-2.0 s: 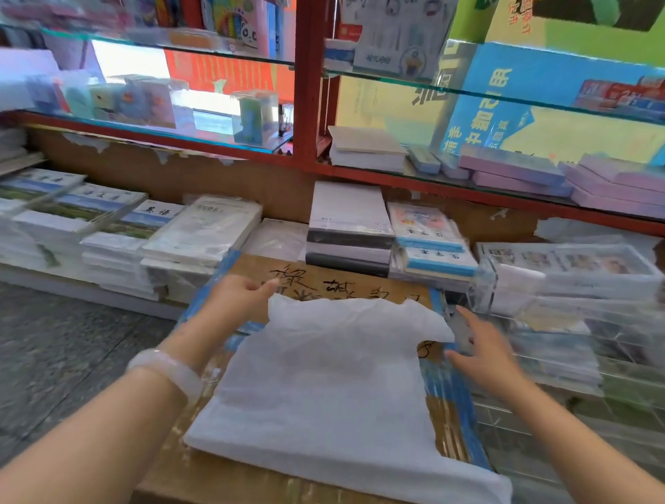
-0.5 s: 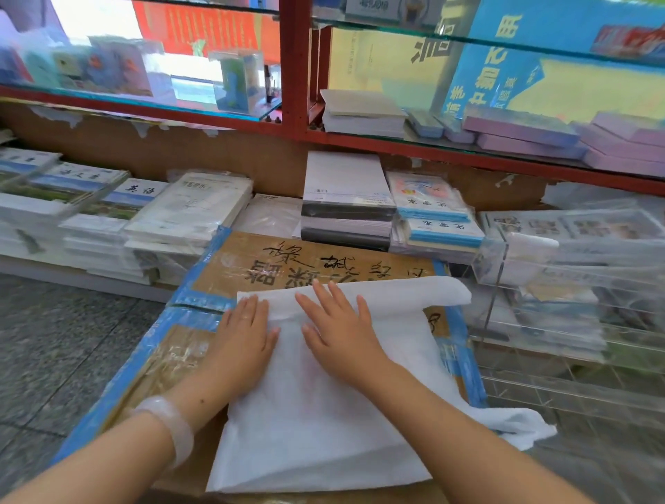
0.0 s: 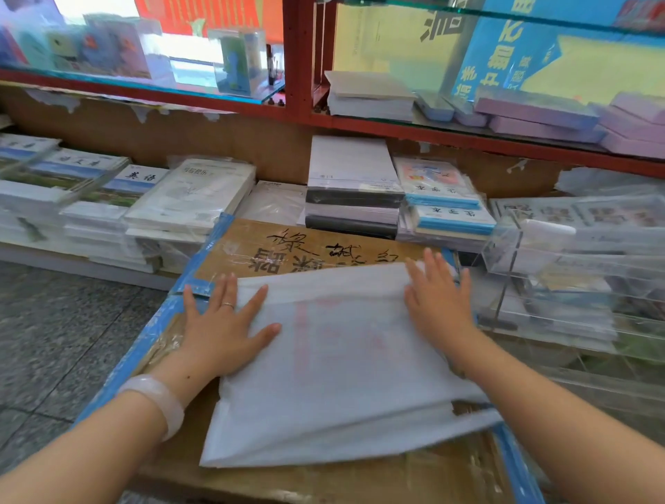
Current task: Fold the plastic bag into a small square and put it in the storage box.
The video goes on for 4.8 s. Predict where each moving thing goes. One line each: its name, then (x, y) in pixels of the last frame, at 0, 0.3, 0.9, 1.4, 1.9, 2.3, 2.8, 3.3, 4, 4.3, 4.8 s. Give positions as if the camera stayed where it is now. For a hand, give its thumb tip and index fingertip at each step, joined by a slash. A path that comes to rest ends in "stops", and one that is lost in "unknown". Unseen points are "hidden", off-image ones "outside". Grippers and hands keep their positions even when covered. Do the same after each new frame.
white plastic bag with red print: (343, 364) (336, 348) (330, 384) (363, 375) (315, 362) (307, 356) (301, 370) (304, 373) (321, 437) (336, 371) (333, 370)
left hand: (282, 317)/(268, 277) (286, 405)/(274, 359) (275, 492)/(281, 408) (242, 468)/(260, 370) (187, 440)/(183, 338) (178, 399)/(193, 379) (228, 445)/(221, 401) (238, 496)/(240, 404) (191, 471)/(222, 422) (204, 370)/(208, 379) (210, 371)/(207, 365)
right hand: (412, 280)/(412, 251) (291, 414)/(291, 375) (467, 412)/(449, 357) (541, 460)/(545, 437) (508, 435)/(504, 429) (466, 431)/(466, 407) (349, 419)/(336, 360) (468, 500)/(451, 399) outside (510, 321)/(512, 305) (292, 338)/(287, 294)

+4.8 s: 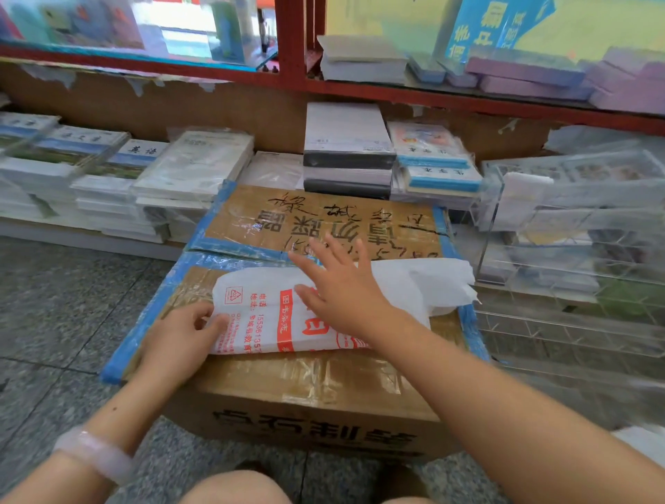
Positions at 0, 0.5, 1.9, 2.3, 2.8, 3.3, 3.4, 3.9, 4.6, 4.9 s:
white plastic bag with red print: (332, 307) (327, 319) (339, 321) (328, 326) (321, 337) (330, 340) (330, 340) (321, 344) (325, 347) (332, 335)
left hand: (225, 309)/(223, 307) (216, 293)/(216, 297) (276, 305)/(270, 264) (289, 316)/(272, 267) (296, 334)/(267, 275) (277, 321)/(247, 274) (271, 317)/(252, 273) (246, 383)/(256, 310) (207, 365)/(227, 344) (212, 309)/(208, 318)
right hand: (295, 278)/(289, 242) (295, 332)/(293, 297) (469, 269)/(469, 285) (445, 277)/(453, 259) (340, 320)/(345, 287) (426, 310)/(431, 280) (411, 305)/(413, 271) (375, 397)/(359, 327) (425, 379)/(398, 340) (410, 327)/(429, 357)

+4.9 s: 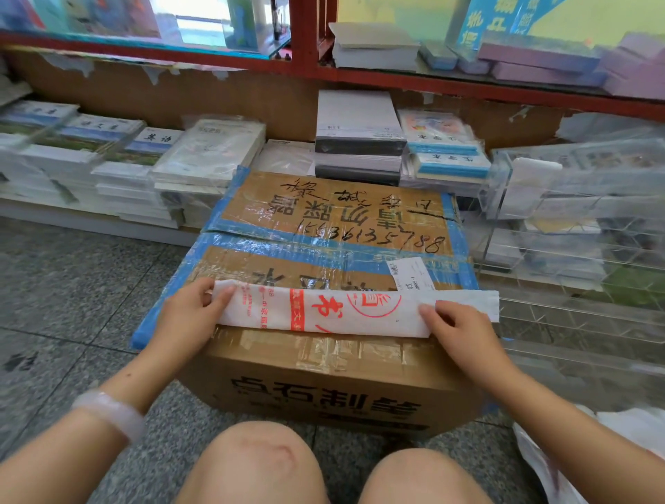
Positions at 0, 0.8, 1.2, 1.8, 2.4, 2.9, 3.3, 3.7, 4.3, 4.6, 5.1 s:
white plastic bag with red print: (343, 310) (347, 315) (350, 315) (343, 316) (343, 345) (366, 316) (371, 301) (382, 268) (339, 336) (381, 298) (390, 315)
left hand: (231, 284)/(227, 293) (226, 279)/(218, 277) (307, 289)/(305, 260) (249, 285)/(248, 261) (310, 349)/(321, 344) (327, 344)/(339, 318) (321, 310)/(319, 321) (350, 303)/(352, 296) (356, 371)/(353, 359) (350, 319)/(354, 326) (346, 305)/(347, 315)
right hand: (417, 303)/(434, 332) (311, 320)/(301, 285) (319, 308)/(313, 277) (415, 300)/(414, 271) (351, 404)/(364, 330) (347, 335)/(347, 329) (356, 346)/(346, 344) (348, 332)/(344, 309) (354, 376)/(360, 368) (350, 347)/(342, 344) (455, 279)/(447, 290)

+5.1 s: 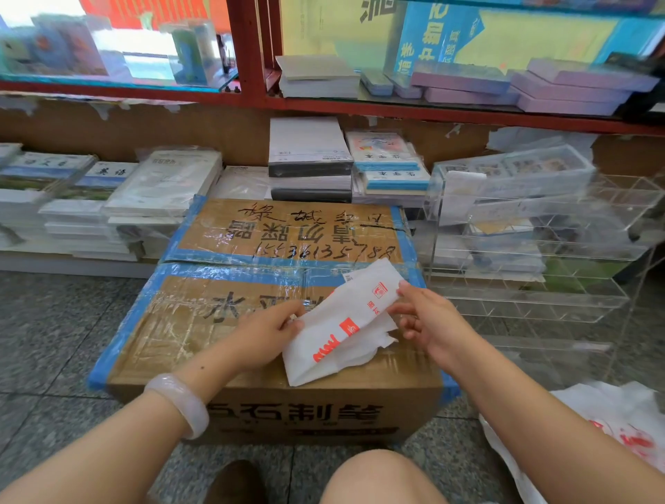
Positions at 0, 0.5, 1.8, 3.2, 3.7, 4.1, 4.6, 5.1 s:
white plastic bag with red print: (345, 324) (329, 344) (316, 355) (314, 334) (313, 333) (322, 344) (333, 302) (337, 322)
left hand: (303, 319)/(305, 328) (294, 315)/(290, 325) (286, 322)/(283, 323) (309, 351)/(282, 296) (262, 304)/(272, 296) (275, 347)/(283, 354) (258, 280)/(267, 277) (306, 378)/(313, 360)
right hand: (399, 285)/(395, 295) (383, 308)/(386, 289) (375, 382)/(332, 349) (341, 335)/(333, 295) (328, 348)/(324, 307) (317, 411)/(315, 358) (368, 298)/(357, 298) (345, 336)/(329, 333)

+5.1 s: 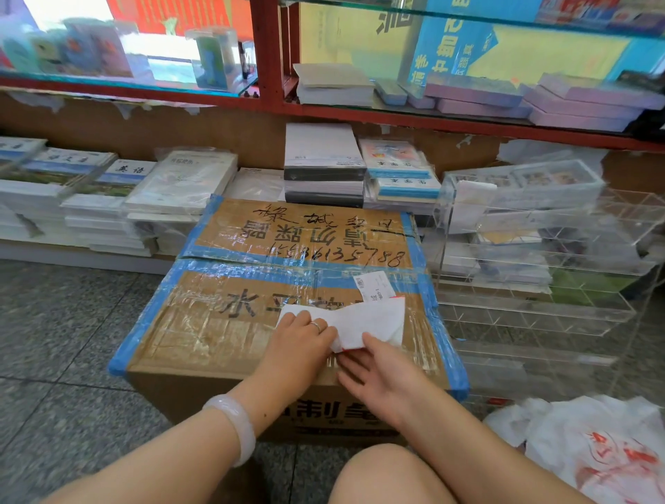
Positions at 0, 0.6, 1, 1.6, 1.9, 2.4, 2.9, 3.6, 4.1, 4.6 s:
white plastic bag with red print: (348, 322) (328, 358) (328, 326) (322, 337) (316, 348) (305, 368) (303, 344) (462, 252) (475, 163) (470, 184)
left hand: (316, 375)/(323, 358) (294, 352)/(304, 353) (322, 350)/(324, 330) (310, 315)/(310, 327) (304, 326)/(303, 330) (285, 385)/(294, 404) (292, 341)/(297, 338) (432, 249)/(433, 233) (414, 248)/(430, 238) (425, 255)/(441, 245)
right hand: (356, 335)/(340, 332) (372, 413)/(340, 358) (330, 335)/(332, 345) (321, 320)/(315, 292) (312, 330)/(304, 303) (280, 407)/(270, 347) (321, 370)/(301, 319) (493, 247)/(484, 234) (493, 152)/(483, 154) (482, 179)/(478, 184)

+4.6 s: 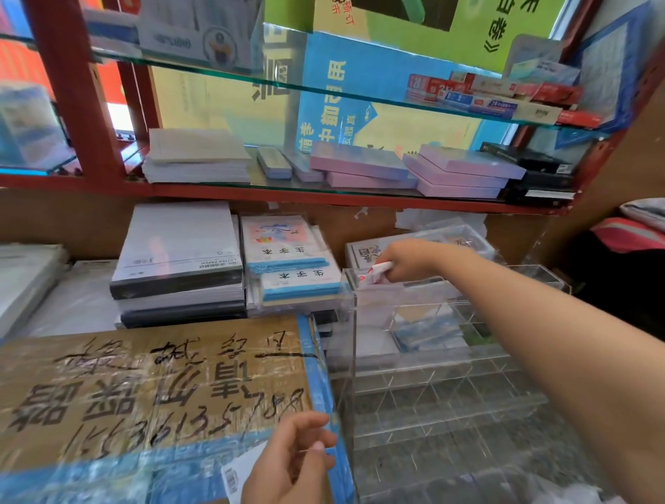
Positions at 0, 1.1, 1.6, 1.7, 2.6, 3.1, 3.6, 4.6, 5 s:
white plastic bag with red print: (372, 279) (374, 288) (377, 305) stops
crumpled white plastic bag with red print: hidden hidden hidden hidden hidden hidden outside (164, 411) (83, 461)
left hand: (320, 444)/(340, 430) (353, 441)/(372, 426) (371, 459)/(393, 450) (371, 470)/(394, 453) outside outside/(222, 456) outside unknown
right hand: (385, 276)/(381, 281) (361, 304)/(362, 273) (515, 415)/(501, 388) (555, 469)/(538, 438) outside outside outside (189, 387)/(190, 339) outside

